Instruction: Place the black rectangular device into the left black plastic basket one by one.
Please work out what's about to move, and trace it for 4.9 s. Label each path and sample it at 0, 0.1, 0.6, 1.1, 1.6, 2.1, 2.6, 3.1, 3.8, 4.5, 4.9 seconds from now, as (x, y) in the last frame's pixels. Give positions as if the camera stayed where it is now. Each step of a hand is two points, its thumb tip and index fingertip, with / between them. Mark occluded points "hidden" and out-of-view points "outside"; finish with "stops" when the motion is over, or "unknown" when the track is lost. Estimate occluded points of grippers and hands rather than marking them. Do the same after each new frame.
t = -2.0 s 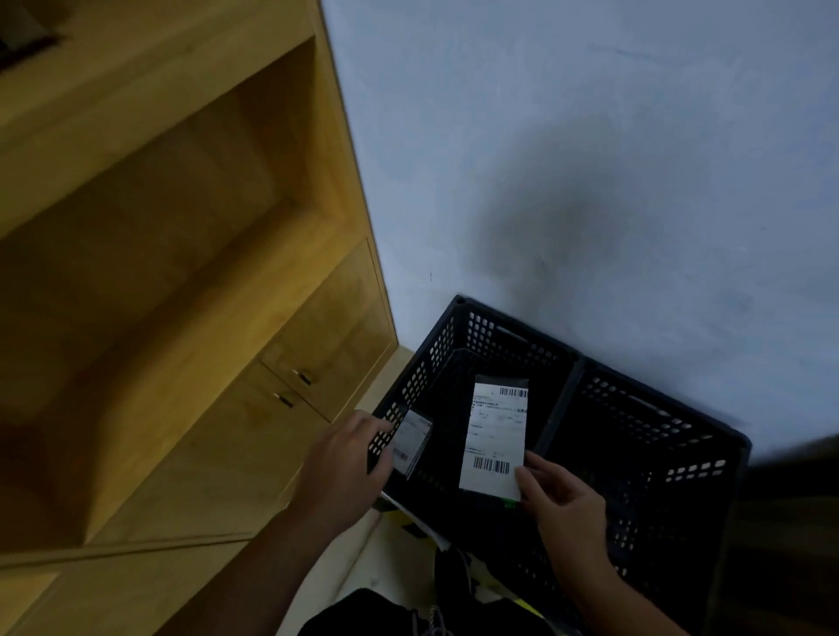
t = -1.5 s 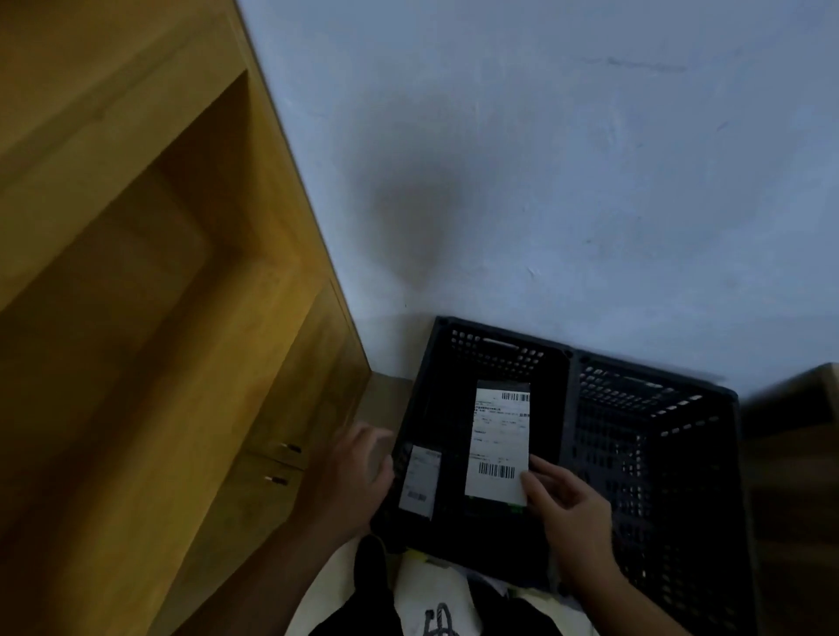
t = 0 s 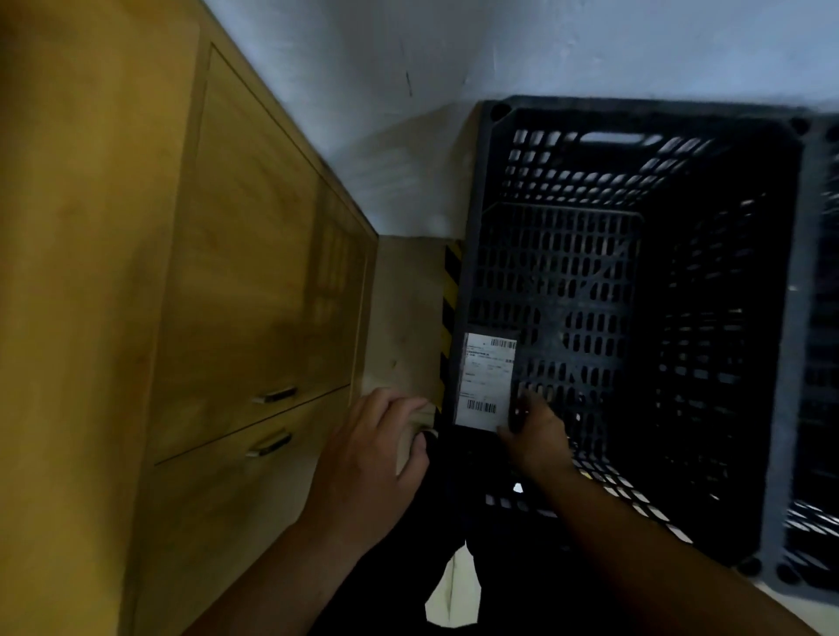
left hand: (421, 437)/(427, 407) (430, 456)/(437, 420) outside unknown
right hand: (502, 432)/(515, 399) (521, 443)/(541, 406) outside unknown

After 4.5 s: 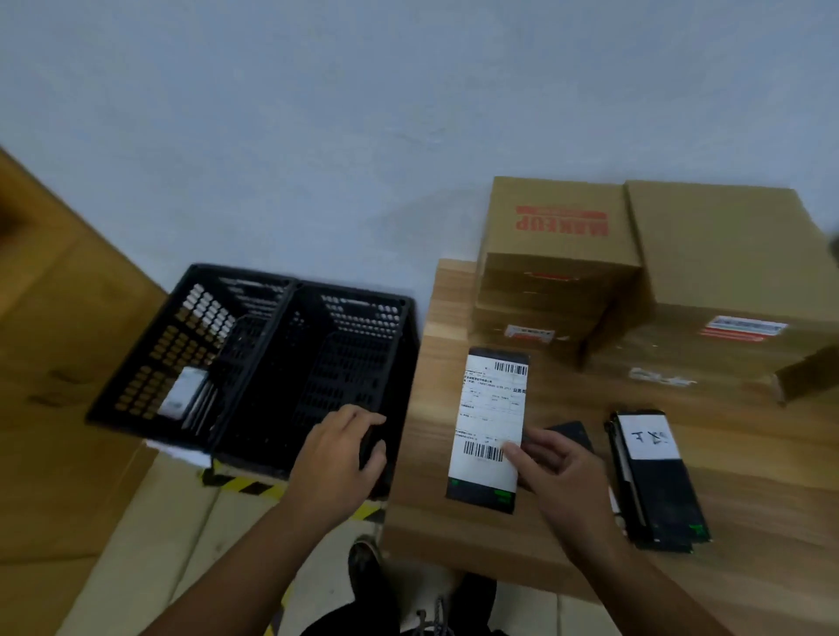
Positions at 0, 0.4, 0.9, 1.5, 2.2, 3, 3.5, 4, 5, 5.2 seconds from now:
black rectangular device with white label: (489, 429) (366, 432) (169, 446) (101, 373) (71, 330) (171, 383) (176, 390) stops
left hand: (379, 440)/(379, 419) (256, 470)/(257, 446) (37, 501)/(46, 477) outside/(2, 400) outside (92, 363)/(103, 353) (99, 370)/(110, 362) (16, 328)/(39, 319) (119, 487)/(156, 467) (170, 547)/(208, 526)
right hand: (502, 454)/(511, 430) (376, 451)/(388, 423) (174, 468)/(193, 441) (108, 384)/(126, 369) (69, 342)/(88, 332) (172, 391)/(186, 387) (175, 400)/(193, 398) (86, 347)/(118, 335) (112, 568)/(164, 559) outside

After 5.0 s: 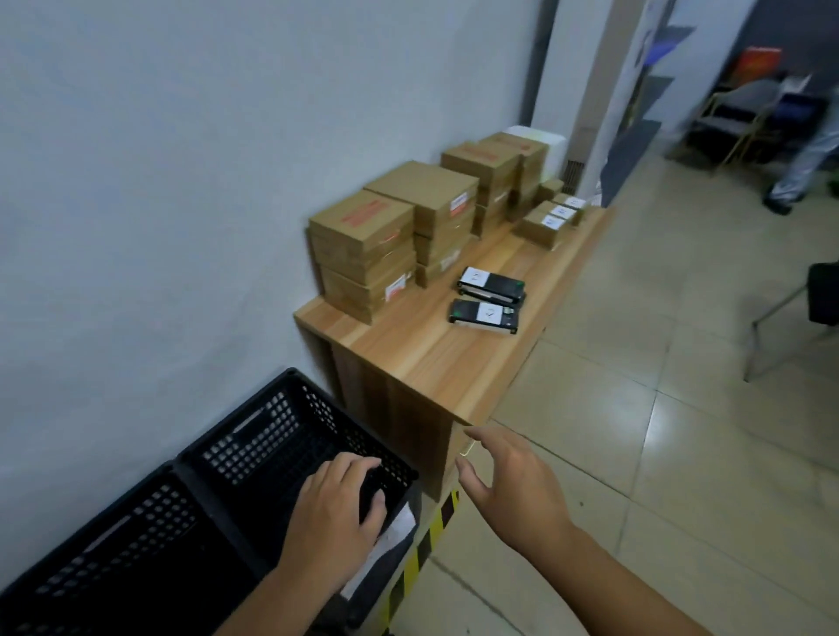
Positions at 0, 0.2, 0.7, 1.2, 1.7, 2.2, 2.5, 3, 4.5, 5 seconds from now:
black rectangular device with white label and green corner: (484, 315) (484, 315) (484, 315) (484, 315) (475, 313) (471, 306) (477, 284) (485, 282) (316, 508) outside
left hand: (394, 484)/(390, 455) (459, 435)/(454, 411) (483, 346)/(477, 331) (470, 312)/(462, 304) (466, 304)/(455, 302) (458, 322)/(447, 320) (461, 313)/(451, 310) (463, 318)/(453, 315) outside outside
right hand: (463, 454)/(469, 424) (525, 407)/(526, 381) (538, 338)/(536, 324) (510, 299)/(504, 287) (483, 307)/(474, 295) (480, 310)/(470, 286) (484, 271)/(472, 275) (485, 256)/(472, 277) (326, 494)/(314, 466) outside/(152, 597)

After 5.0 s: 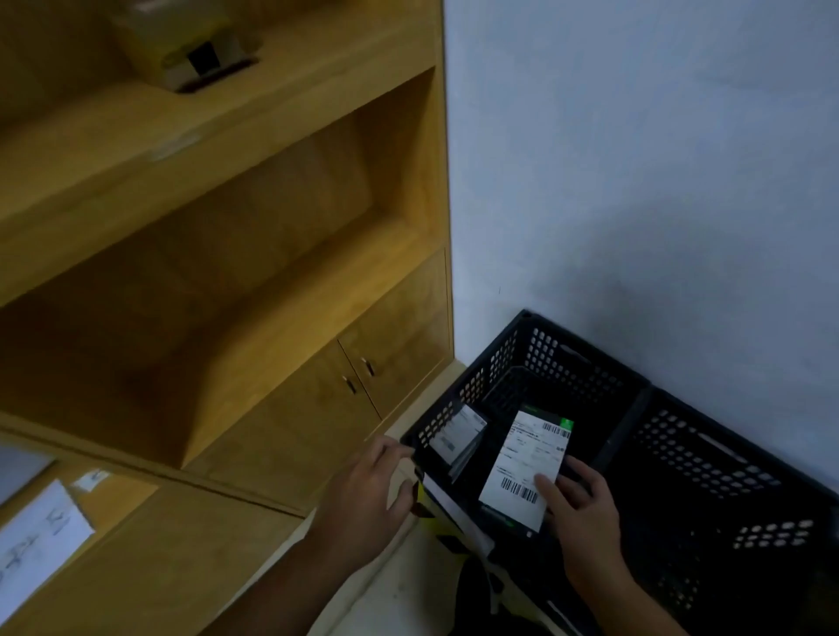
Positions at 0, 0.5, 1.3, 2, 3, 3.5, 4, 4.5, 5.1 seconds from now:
black rectangular device with white label and green corner: (527, 469) (468, 400) (460, 430) (457, 432) (460, 432) (457, 443) (455, 456) (454, 448) (455, 446)
left hand: (407, 473)/(411, 449) (386, 364)/(398, 353) (421, 391)/(430, 384) (419, 399)/(428, 394) (413, 404)/(421, 401) (410, 400)/(415, 400) (408, 405)/(413, 403) (402, 410)/(411, 407) (397, 416)/(407, 412)
right hand: (539, 472)/(564, 454) (479, 406)/(503, 402) (461, 437)/(475, 441) (454, 419)/(472, 421) (470, 411)/(493, 418) (477, 399)/(475, 407) (468, 409)/(468, 418) (492, 437)/(473, 442) (481, 445)/(456, 443)

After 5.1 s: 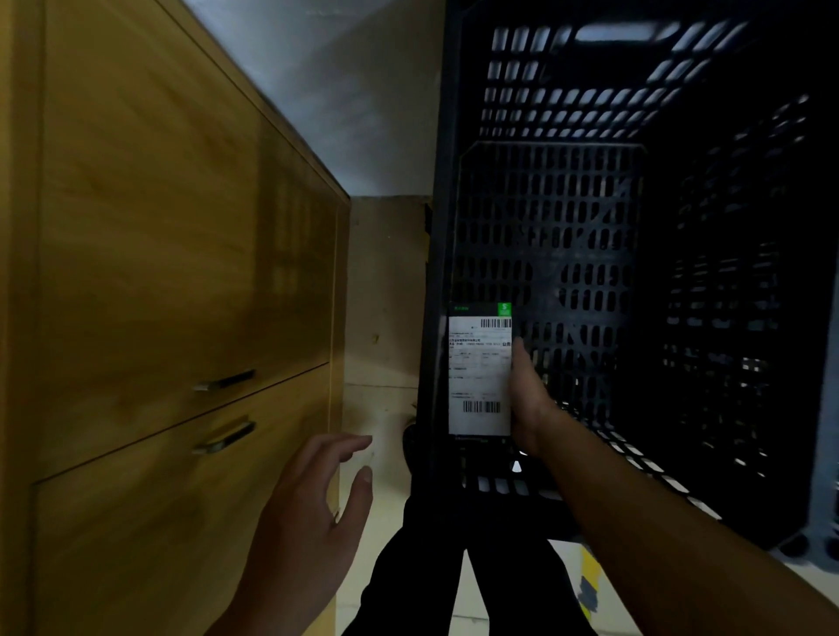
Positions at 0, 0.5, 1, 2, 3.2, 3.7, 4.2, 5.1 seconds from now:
left hand: (366, 475)/(379, 448) (361, 463)/(373, 439) outside/(566, 604) unknown
right hand: (519, 342)/(472, 361) (536, 326)/(521, 348) unknown

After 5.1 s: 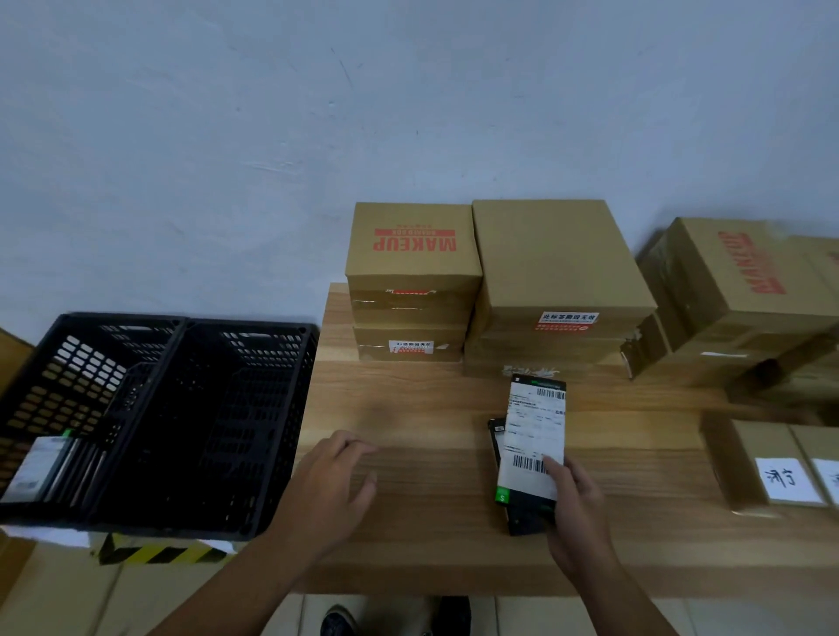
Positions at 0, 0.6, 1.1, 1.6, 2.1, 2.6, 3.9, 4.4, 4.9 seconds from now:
black rectangular device with white label and green corner: (532, 443) (422, 452) (251, 484) (70, 490) outside outside (49, 480) (43, 479) (60, 491)
left hand: (375, 473)/(378, 448) (272, 525)/(269, 500) outside outside outside outside outside outside outside
right hand: (542, 463)/(541, 449) (428, 474)/(440, 442) (229, 518)/(253, 480) (11, 527)/(48, 488) outside outside (13, 478)/(43, 475) (31, 453)/(38, 469) (81, 454)/(78, 473)

